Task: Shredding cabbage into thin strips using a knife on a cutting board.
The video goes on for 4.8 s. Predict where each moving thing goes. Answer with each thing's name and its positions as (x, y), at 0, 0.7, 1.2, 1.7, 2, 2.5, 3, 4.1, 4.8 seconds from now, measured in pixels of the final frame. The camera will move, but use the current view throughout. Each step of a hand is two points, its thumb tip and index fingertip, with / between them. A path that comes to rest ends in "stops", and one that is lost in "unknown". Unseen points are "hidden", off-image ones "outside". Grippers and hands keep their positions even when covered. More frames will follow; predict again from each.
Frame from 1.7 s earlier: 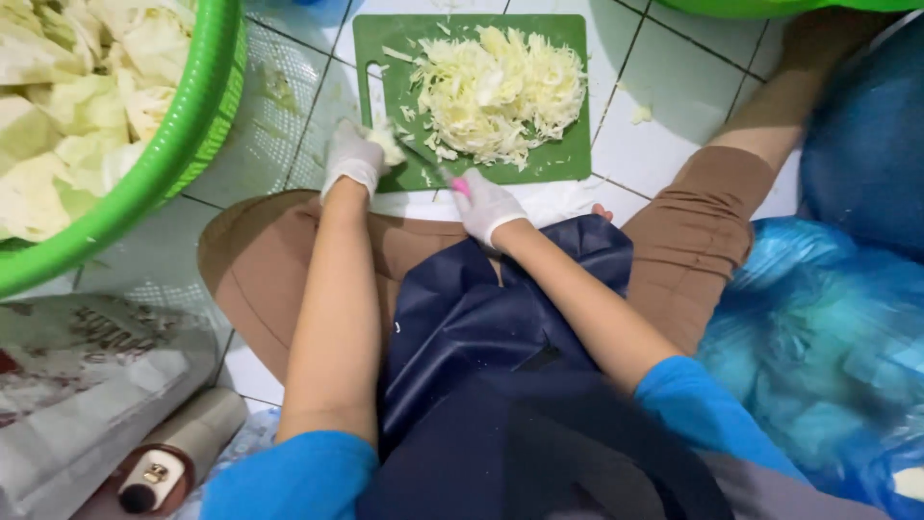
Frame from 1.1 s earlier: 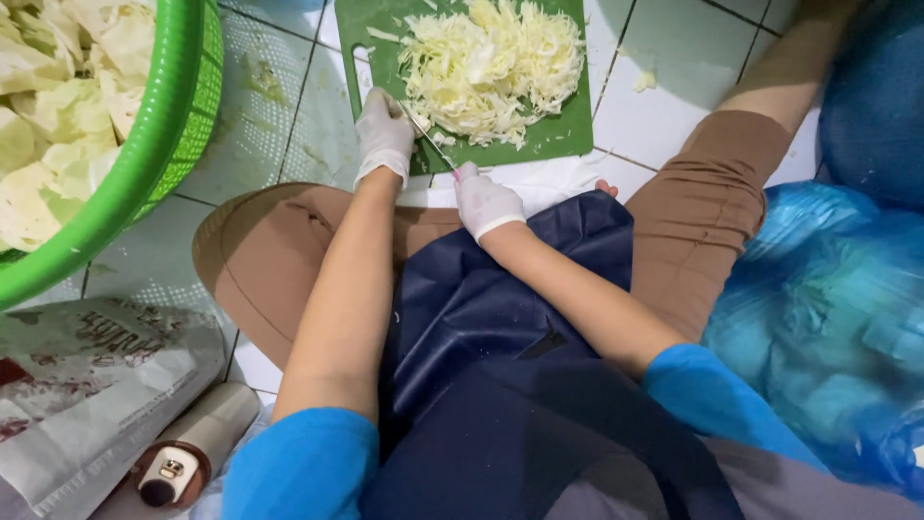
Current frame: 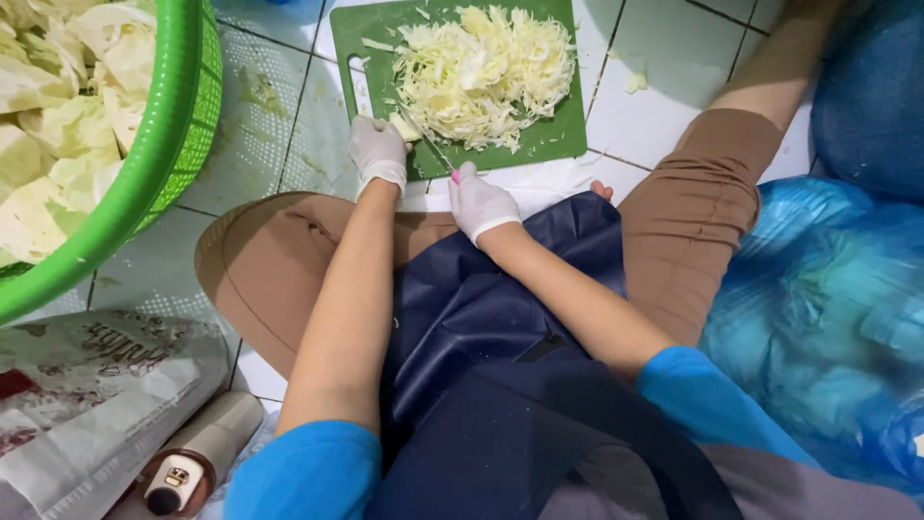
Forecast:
pink-handled knife: (440, 157) (445, 155) (442, 163) (668, 143) (680, 160) (666, 161) (662, 148) (525, 77) (545, 75)
small cabbage leaf piece: hidden hidden hidden hidden hidden hidden (497, 70) (503, 109) (508, 112)
left hand: (389, 124)/(384, 128) (388, 130)/(388, 131) (381, 132)/(381, 137) (363, 131)/(355, 125) (388, 158)/(362, 143) (496, 86)/(488, 78) (495, 74)/(491, 81) (491, 119)/(489, 96) (518, 105)/(509, 106)
right hand: (451, 178)/(470, 175) (452, 176)/(468, 173) (452, 186)/(467, 183) (643, 184)/(643, 179) (658, 194)/(664, 180) (656, 195)/(649, 195) (655, 195)/(672, 158) (510, 98)/(509, 119) (524, 112)/(529, 109)

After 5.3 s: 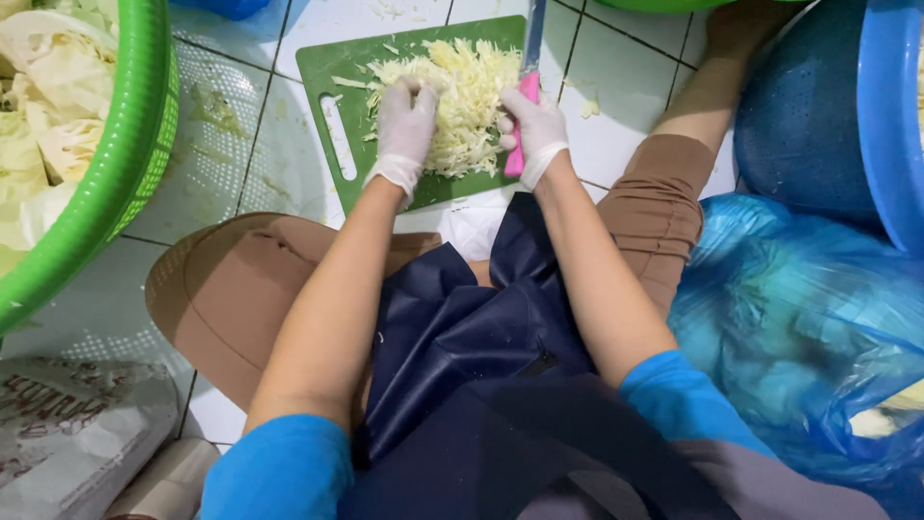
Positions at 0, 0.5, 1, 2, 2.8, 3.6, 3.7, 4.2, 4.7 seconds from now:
pink-handled knife: (528, 79) (503, 80) (527, 78) (436, 111) (444, 109) (436, 102) stops
small cabbage leaf piece: (427, 87) (464, 90) (447, 79) (436, 130) (453, 119) (445, 121) stops
left hand: (438, 89)/(434, 94) (462, 92)/(464, 87) (446, 93)/(447, 78) (422, 101)/(427, 89) (444, 114)/(455, 101) (427, 107)/(426, 95) (426, 107)/(422, 91) (429, 99)/(426, 86) (422, 94)/(422, 96)
right hand: (507, 93)/(510, 92) (485, 97)/(487, 102) (509, 89)/(509, 99) (459, 163)/(456, 120) (465, 152)/(481, 103) (460, 141)/(471, 92) (455, 145)/(459, 100) (453, 144)/(448, 109) (452, 150)/(449, 113)

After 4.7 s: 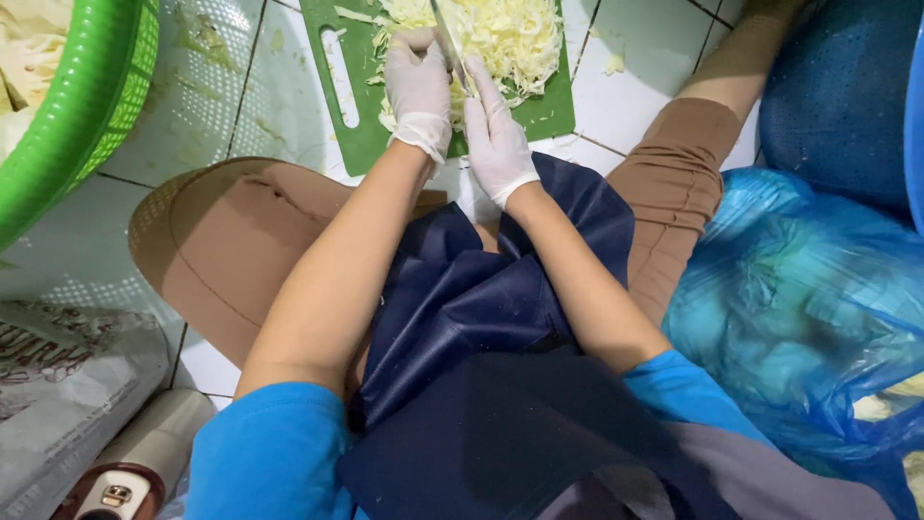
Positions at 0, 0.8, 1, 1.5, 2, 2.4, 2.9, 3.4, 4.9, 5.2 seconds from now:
pink-handled knife: (452, 51) (483, 24) (465, 32) (452, 45) (459, 39) (474, 39) (445, 52) (442, 57) (524, 75) (581, 79)
small cabbage leaf piece: (458, 75) (478, 67) (469, 66) (460, 73) (473, 60) (482, 63) (461, 76) (452, 91) hidden hidden
left hand: (441, 37)/(440, 38) (475, 64)/(476, 60) (454, 57)/(452, 41) (444, 56)/(449, 38) (459, 64)/(468, 56) (459, 70)/(462, 49) (436, 52)/(439, 36) (434, 48)/(435, 42) (395, 26)/(396, 41) (319, 67)/(290, 63)
right hand: (472, 107)/(471, 62) (494, 72)/(494, 36) (486, 91)/(492, 45) (476, 104)/(476, 58) (482, 95)/(485, 49) (489, 86)/(497, 39) (475, 109)/(477, 55) (470, 111)/(464, 63) (533, 39)/(512, 55) (566, 97)/(573, 97)

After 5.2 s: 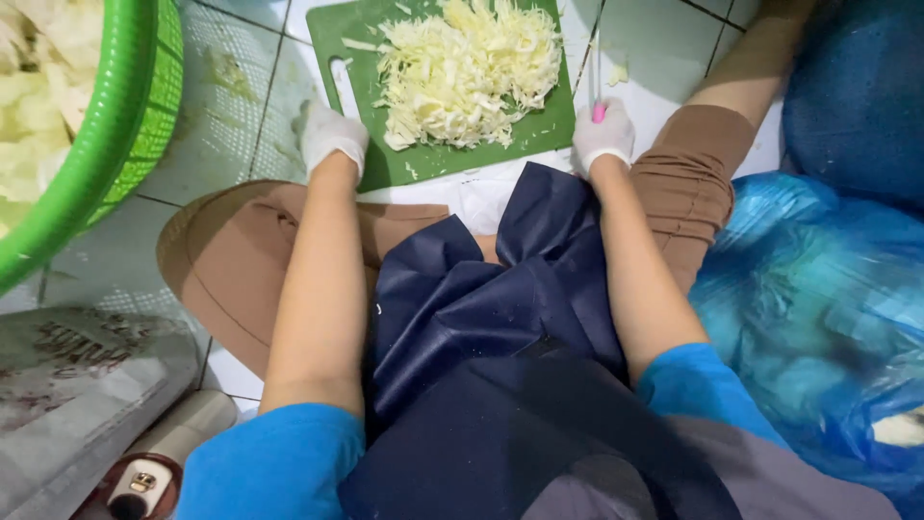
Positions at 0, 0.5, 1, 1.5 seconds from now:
pink-handled knife: (598, 95) (585, 104) (665, 103) (682, 86)
green cutting board: (443, 87) (455, 88) (504, 127) outside
pile of shredded cabbage: (468, 75) (499, 89) (601, 124) outside
left hand: (347, 107)/(324, 106) (341, 125)/(318, 95) (350, 205)/(317, 140) (142, 89)/(83, 5)
right hand: (583, 113)/(591, 114) (572, 128)/(570, 120) (644, 102)/(637, 110) (667, 86)/(649, 93)

